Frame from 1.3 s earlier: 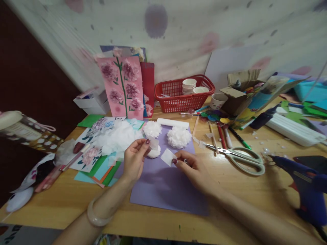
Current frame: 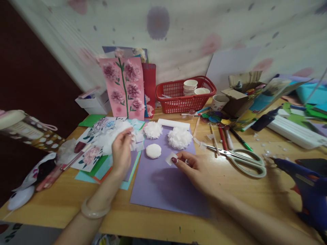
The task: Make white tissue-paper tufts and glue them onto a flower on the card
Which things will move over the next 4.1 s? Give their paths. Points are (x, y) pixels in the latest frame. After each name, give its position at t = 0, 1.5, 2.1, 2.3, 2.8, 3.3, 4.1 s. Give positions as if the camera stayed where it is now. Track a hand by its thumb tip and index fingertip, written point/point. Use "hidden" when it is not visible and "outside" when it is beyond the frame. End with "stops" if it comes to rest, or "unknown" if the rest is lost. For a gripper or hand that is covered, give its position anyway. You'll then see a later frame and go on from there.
left hand: (135, 136)/(134, 131) (170, 163)/(168, 157) (165, 158)/(171, 158) (166, 159)/(172, 158) (165, 160)/(172, 160) (165, 159)/(170, 158) (151, 144)/(154, 144)
right hand: (173, 157)/(175, 166) (173, 159)/(168, 167) (172, 161)/(164, 163) (173, 158)/(165, 162) (172, 159)/(164, 162) (172, 160)/(165, 164) (170, 162)/(168, 167)

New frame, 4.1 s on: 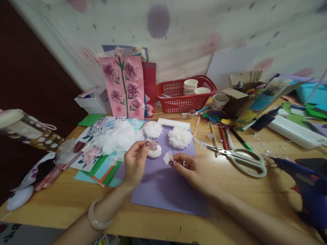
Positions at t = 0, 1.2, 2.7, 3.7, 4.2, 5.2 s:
white tissue-paper squares: (168, 158) (172, 160) (171, 164) (169, 165) (172, 157) (171, 156)
left hand: (151, 143)/(154, 143) (164, 154)/(166, 152) (172, 169)/(168, 163) (171, 172)/(166, 165) (166, 160)/(170, 161) (161, 160)/(166, 159)
right hand: (170, 161)/(169, 167) (179, 147)/(168, 150) (173, 162)/(172, 170) (172, 166)/(172, 173) (173, 162)/(172, 169) (172, 161)/(169, 165)

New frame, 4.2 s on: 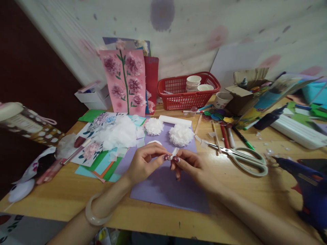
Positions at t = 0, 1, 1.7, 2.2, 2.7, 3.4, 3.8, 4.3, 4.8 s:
left hand: (168, 157)/(171, 158) (162, 157)/(167, 156) (167, 158)/(164, 148) (159, 150)/(160, 148) (156, 150)/(165, 152) (168, 158)/(171, 152) (167, 156)/(168, 156) (171, 160)/(166, 162) (165, 160)/(166, 153)
right hand: (174, 159)/(173, 166) (174, 158)/(170, 162) (174, 157)/(171, 165) (174, 161)/(174, 168) (171, 157)/(171, 157) (174, 154)/(175, 162) (176, 154)/(169, 164) (174, 158)/(172, 167) (174, 159)/(172, 166)

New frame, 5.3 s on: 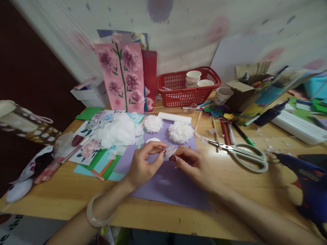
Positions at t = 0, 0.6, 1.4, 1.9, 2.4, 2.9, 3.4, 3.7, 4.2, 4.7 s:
white tissue-paper squares: (170, 152) (169, 153) (176, 153) (171, 150) (169, 153) (171, 153) (124, 121) hidden hidden hidden
left hand: (163, 154)/(165, 149) (159, 150)/(169, 155) (156, 145)/(161, 140) (165, 155)/(172, 151) (160, 148)/(165, 143) (169, 154)/(167, 142) (124, 123)/(121, 119) (136, 141)/(141, 137) (161, 177)/(159, 162) (168, 194)/(164, 174)
right hand: (173, 157)/(172, 162) (173, 157)/(172, 161) (180, 155)/(180, 160) (172, 156)/(175, 164) (174, 153)/(176, 165) (174, 152)/(174, 160) (175, 150)/(169, 162) (169, 161)/(171, 165) (181, 177)/(200, 189) (311, 194)/(309, 196)

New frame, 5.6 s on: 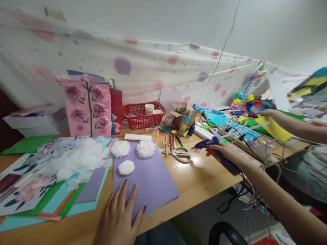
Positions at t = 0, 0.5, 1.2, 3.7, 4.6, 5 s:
blue hot glue gun: (215, 146) (223, 150) (184, 155) (194, 163) (184, 150) (162, 151)
purple card with white flowers: (142, 172) (142, 172) (146, 185) (156, 178) stops
left hand: (139, 207)/(136, 187) (138, 208)/(137, 189) (130, 210)/(120, 180) (135, 135)/(137, 134) (140, 198)/(134, 168) (139, 194)/(138, 171)
right hand: (208, 146)/(209, 152) (213, 149)/(214, 154) (180, 149)/(181, 157) (185, 160)/(187, 172) (171, 147)/(178, 160) (150, 150)/(160, 164)

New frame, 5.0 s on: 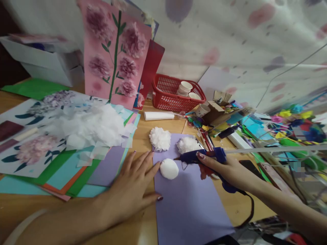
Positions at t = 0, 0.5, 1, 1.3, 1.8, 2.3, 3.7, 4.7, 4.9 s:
blue hot glue gun: (211, 159) (198, 154) (197, 155) (196, 155) (197, 156) (197, 156) (201, 162) (194, 158) (195, 157)
left hand: (161, 196)/(161, 165) (163, 196)/(158, 162) stops
right hand: (196, 154)/(203, 175) (183, 152)/(195, 169) (183, 152)/(194, 171) (180, 154)/(195, 170) (181, 157)/(198, 172) (181, 157)/(192, 169) (187, 168)/(189, 172) (182, 160)/(195, 174) (183, 158)/(193, 172)

